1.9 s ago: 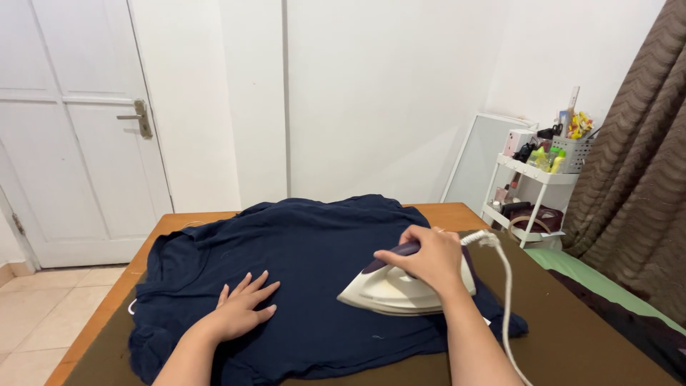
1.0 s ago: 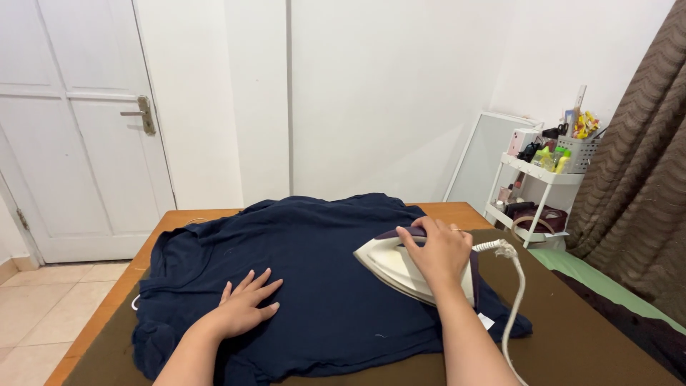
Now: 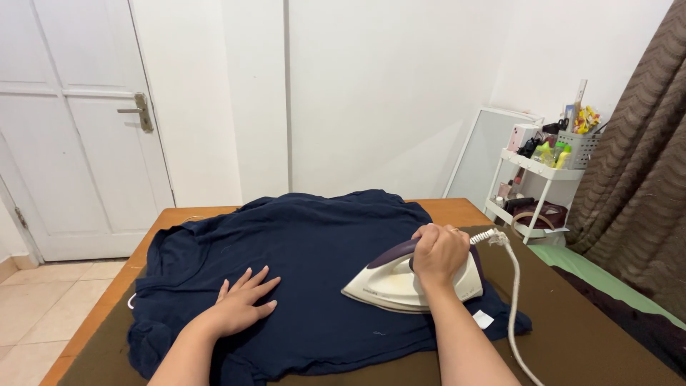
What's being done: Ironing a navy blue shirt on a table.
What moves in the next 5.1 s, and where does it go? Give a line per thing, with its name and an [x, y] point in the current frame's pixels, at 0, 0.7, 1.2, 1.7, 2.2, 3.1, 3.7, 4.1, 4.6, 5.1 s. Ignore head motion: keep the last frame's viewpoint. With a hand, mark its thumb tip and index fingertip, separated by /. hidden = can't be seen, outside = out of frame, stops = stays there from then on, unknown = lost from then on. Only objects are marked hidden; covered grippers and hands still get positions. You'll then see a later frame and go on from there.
white and purple clothes iron: [414, 278] [384, 289] [438, 271] [376, 285] [429, 273] [443, 274] [353, 300] [443, 272] [357, 295] [447, 262]
right hand: [432, 228]/[415, 242] [365, 277]/[379, 254] [414, 238]/[433, 231] [355, 262]/[380, 251] [404, 246]/[432, 238] [412, 246]/[447, 229] [337, 277]/[364, 254] [413, 246]/[445, 230] [342, 273]/[368, 253] [441, 220]/[441, 214]

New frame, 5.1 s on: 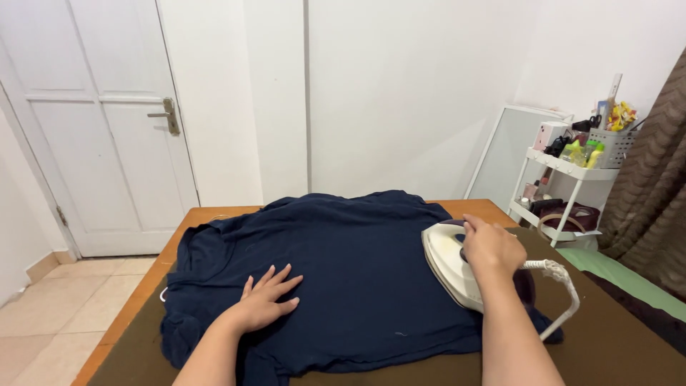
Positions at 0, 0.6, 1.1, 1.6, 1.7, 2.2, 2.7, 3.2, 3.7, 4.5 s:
white and purple clothes iron: [472, 268] [431, 284] [408, 317] [448, 293] [458, 294] [425, 306] [441, 297] [419, 294] [364, 308] [298, 265]
right hand: [466, 224]/[466, 218] [462, 224]/[441, 244] [402, 255]/[412, 267] [432, 246]/[452, 260] [442, 245]/[463, 262] [406, 259]/[438, 276] [416, 245]/[450, 263] [397, 243]/[423, 259] [342, 283]/[362, 269] [258, 244]/[305, 244]

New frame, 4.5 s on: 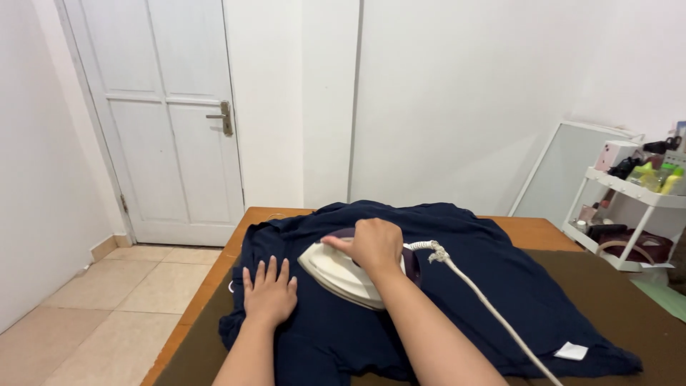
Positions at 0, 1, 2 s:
white and purple clothes iron: [357, 268] [433, 283] [467, 293]
left hand: [293, 280]/[284, 260] [343, 291]/[337, 270] [347, 289]/[339, 268]
right hand: [320, 244]/[364, 247] [399, 263]/[447, 262] [445, 264]/[480, 261]

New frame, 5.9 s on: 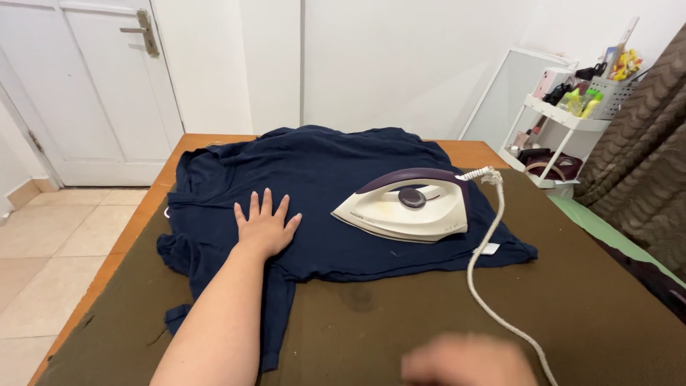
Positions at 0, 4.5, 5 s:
left hand: [298, 217]/[286, 195] [318, 217]/[309, 194] [304, 217]/[297, 194]

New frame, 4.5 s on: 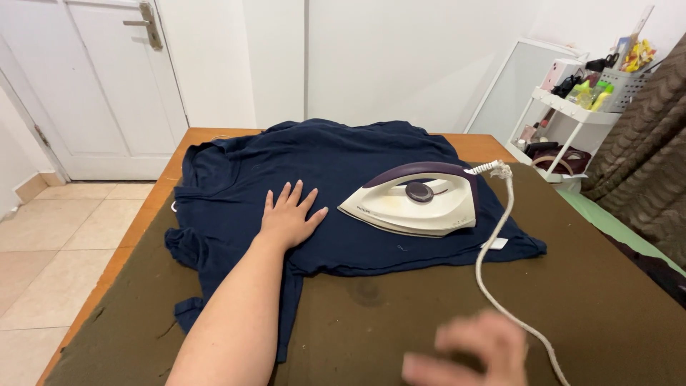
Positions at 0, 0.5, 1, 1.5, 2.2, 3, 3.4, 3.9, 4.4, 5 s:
white and purple clothes iron: [413, 200] [408, 203] [333, 204] [432, 190] [402, 207] [397, 189] [378, 203] [404, 187] [376, 202] [402, 186]
left hand: [325, 212]/[315, 189] [310, 212]/[303, 188] [270, 178]/[270, 168] [288, 200]/[282, 183] [290, 204]/[284, 183] [302, 209]/[299, 189] [300, 211]/[298, 190] stops

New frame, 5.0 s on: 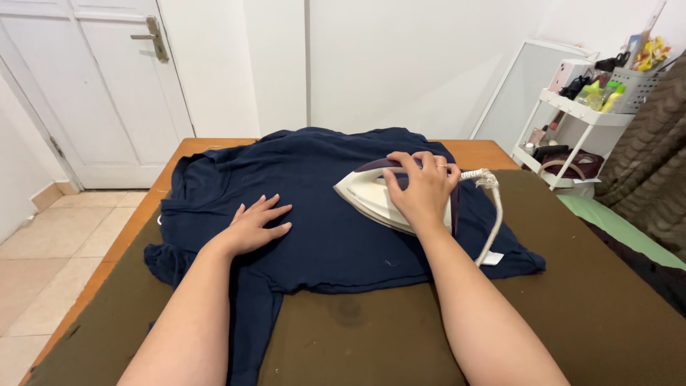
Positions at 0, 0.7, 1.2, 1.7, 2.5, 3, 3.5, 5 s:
white and purple clothes iron: [397, 197] [377, 215] [374, 215] [384, 198] [371, 206] [369, 213] [370, 214] [381, 203]
right hand: [386, 172]/[391, 159] [378, 192]/[384, 175] [377, 192]/[383, 174] [380, 170]/[389, 157] [366, 177]/[374, 162] [404, 167]/[379, 173] [414, 166]/[388, 172] [368, 179]/[383, 162]

